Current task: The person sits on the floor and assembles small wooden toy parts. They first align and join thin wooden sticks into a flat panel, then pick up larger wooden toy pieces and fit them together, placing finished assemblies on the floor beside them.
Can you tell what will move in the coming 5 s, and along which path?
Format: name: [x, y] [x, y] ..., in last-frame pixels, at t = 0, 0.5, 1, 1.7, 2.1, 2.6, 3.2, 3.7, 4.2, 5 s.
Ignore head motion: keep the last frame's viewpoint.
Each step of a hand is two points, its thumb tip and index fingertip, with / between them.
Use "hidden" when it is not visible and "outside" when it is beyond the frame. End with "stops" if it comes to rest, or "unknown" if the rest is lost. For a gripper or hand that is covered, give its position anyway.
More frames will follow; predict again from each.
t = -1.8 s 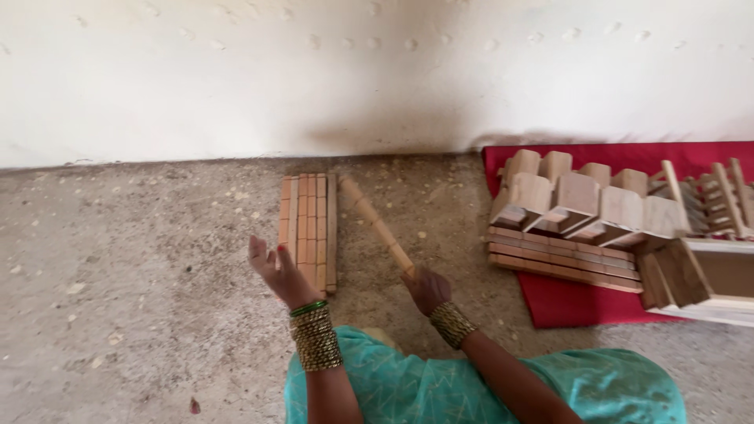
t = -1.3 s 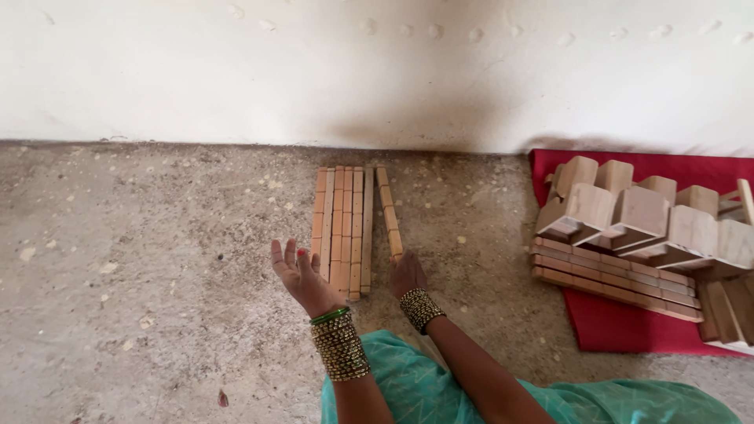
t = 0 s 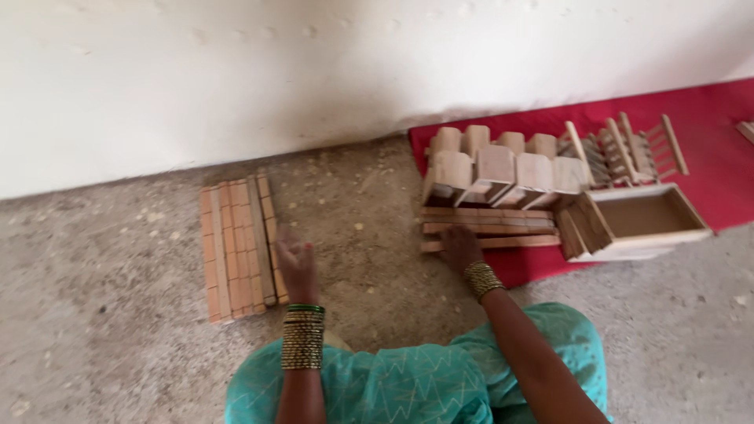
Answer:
grooved wooden stick: [491, 243] [413, 263] [321, 262] [293, 219] [281, 232] stops
grooved wooden stick: [491, 230] [491, 230] [491, 230] [491, 230] [491, 230] [491, 230] [491, 230] [495, 230] [494, 235] [372, 250]
left hand: [309, 235]/[286, 225] [338, 243]/[334, 227] [250, 237]/[227, 227] [189, 273]/[161, 274] [197, 272]/[171, 272] [202, 265]/[177, 264] [234, 248]/[207, 243] [380, 264]/[365, 248] [418, 248]/[417, 224] [318, 231]/[305, 214]
right hand: [435, 247]/[440, 225] [338, 256]/[343, 243] [368, 286]/[384, 271] [311, 249]/[323, 247] [296, 258]/[308, 237] [286, 273]/[297, 251] [425, 229]/[428, 208] [433, 239]/[452, 210] [433, 230]/[441, 215] [394, 279]/[409, 271]

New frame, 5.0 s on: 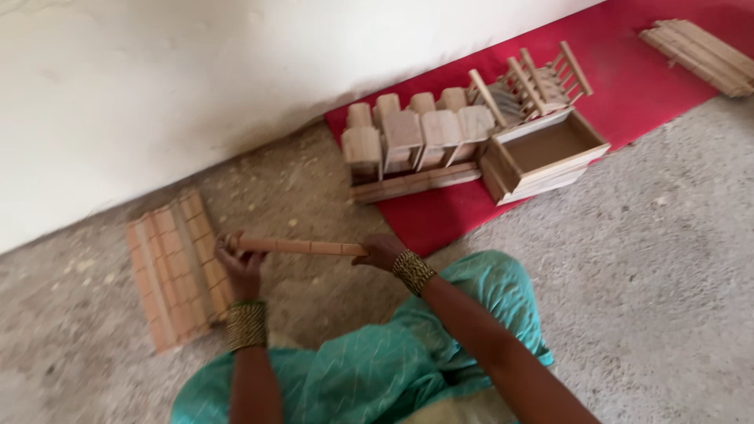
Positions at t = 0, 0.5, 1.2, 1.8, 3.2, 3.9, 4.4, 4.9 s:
grooved wooden stick: [299, 246] [268, 252] [341, 265] [348, 274] [344, 271] [355, 243] [375, 228] [373, 231]
left hand: [256, 239]/[237, 226] [278, 236]/[289, 234] [345, 247]/[361, 248] [361, 260]/[363, 250] [346, 252]/[363, 259] [382, 271]/[363, 251] [375, 279]/[365, 237] [365, 270]/[358, 251]
right hand: [348, 265]/[362, 254] [328, 287]/[331, 267] [358, 242]/[357, 236] [352, 259]/[345, 246] [351, 263]/[344, 252] [361, 255]/[357, 248] [393, 209]/[391, 205] [383, 223]/[377, 216]

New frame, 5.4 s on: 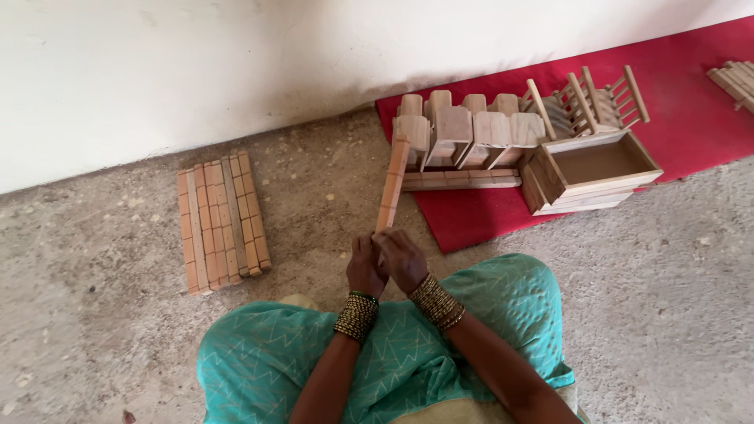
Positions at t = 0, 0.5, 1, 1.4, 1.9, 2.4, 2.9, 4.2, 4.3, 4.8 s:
grooved wooden stick: [386, 212] [420, 213] [303, 203] [269, 213] [264, 211] stops
grooved wooden stick: [457, 184] [457, 184] [457, 184] [457, 184] [457, 184] [458, 188] [448, 203] [308, 200] [342, 182] [286, 225]
left hand: [386, 253]/[373, 234] [402, 268]/[394, 240] [320, 224]/[296, 200] [285, 232]/[262, 211] [292, 226]/[279, 197] [404, 216]/[402, 185] [397, 236]/[396, 221] [343, 212]/[348, 214] [384, 224]/[358, 218] [300, 234]/[284, 230]
right hand: [381, 250]/[378, 236] [425, 207]/[424, 205] [407, 225]/[407, 224] [412, 228]/[411, 228] [407, 233]/[407, 232] [412, 229]/[410, 227] [421, 217]/[415, 213] [370, 261]/[374, 252] [371, 260]/[376, 241] [379, 251]/[396, 260]

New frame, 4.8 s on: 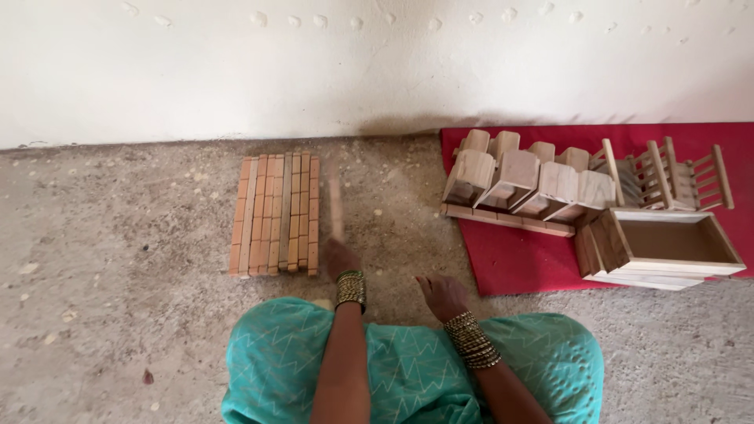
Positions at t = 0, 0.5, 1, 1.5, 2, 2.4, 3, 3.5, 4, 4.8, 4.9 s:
grooved wooden stick: [337, 230] [326, 216] [325, 212] stops
grooved wooden stick: [509, 220] [509, 220] [509, 220] [509, 220] [510, 229] [415, 243] [379, 243] [369, 211] [358, 217] [344, 208] [342, 210]
left hand: [340, 239]/[326, 232] [322, 242]/[281, 257] [321, 240]/[274, 260] [344, 243]/[303, 237] [414, 269]/[398, 242] [412, 232]/[402, 235] [342, 224]/[355, 217] [409, 248]/[406, 245] [370, 234]/[345, 216] [343, 216]/[326, 197] [344, 219]/[327, 201]
right hand: [415, 275]/[429, 287] [420, 277]/[432, 290] [413, 283]/[426, 295] [431, 258]/[442, 268] [485, 228]/[489, 216] [417, 253]/[418, 253] [412, 269]/[419, 260] [401, 275]/[407, 253] [399, 271]/[410, 278] [411, 275]/[422, 282] [412, 275]/[422, 283]

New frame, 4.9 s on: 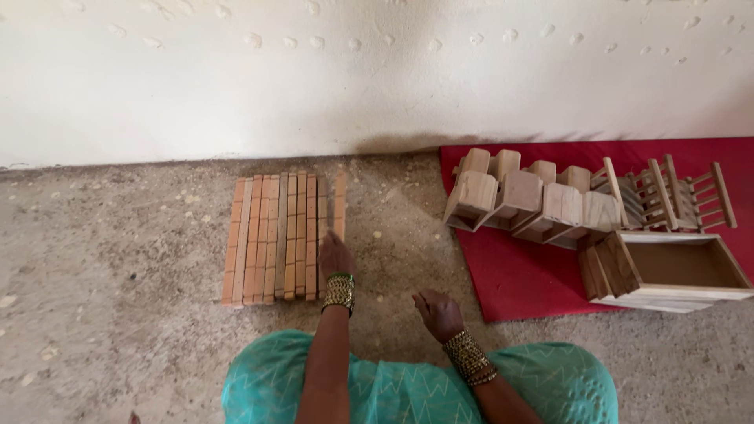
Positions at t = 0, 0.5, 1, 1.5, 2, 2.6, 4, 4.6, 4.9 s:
left hand: [341, 238]/[323, 219] [342, 242]/[329, 215] [359, 266]/[332, 243] [342, 257]/[312, 242] [264, 273]/[232, 307] [248, 275]/[223, 312] [232, 276]/[210, 309] [289, 266]/[254, 294] [287, 265]/[253, 295]

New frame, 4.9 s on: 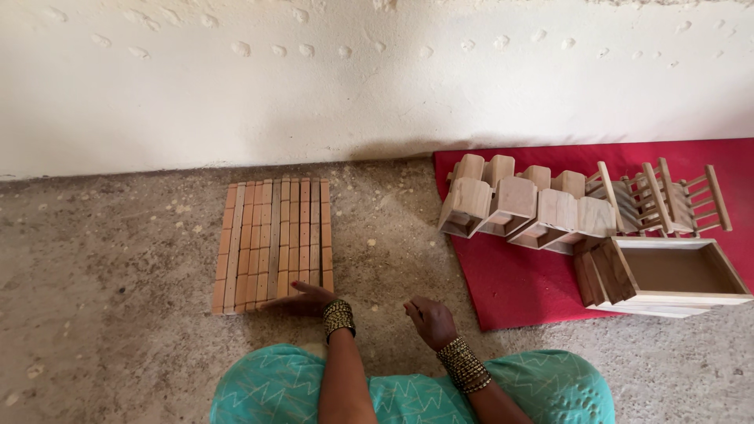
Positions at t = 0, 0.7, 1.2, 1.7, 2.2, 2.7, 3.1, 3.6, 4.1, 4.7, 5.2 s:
wooden toy train engine: [465, 196] [465, 196] [462, 195] [414, 259] [406, 258] [407, 264] [405, 265] [409, 265] stops
left hand: [281, 273]/[247, 305] [383, 259]/[352, 236] [411, 282]/[397, 257] [415, 290]/[395, 249] [402, 285]/[391, 256] [412, 299]/[392, 265] [411, 304]/[391, 269] [414, 303]/[395, 265] stops
right hand: [405, 304]/[412, 311] [479, 227]/[465, 232] [469, 188]/[464, 200] [421, 291]/[415, 301] [380, 293]/[396, 254] [415, 293]/[413, 270] [412, 281]/[408, 276] [414, 281]/[413, 283] [413, 269]/[410, 270] [409, 277]/[409, 277] [416, 270]/[411, 271]

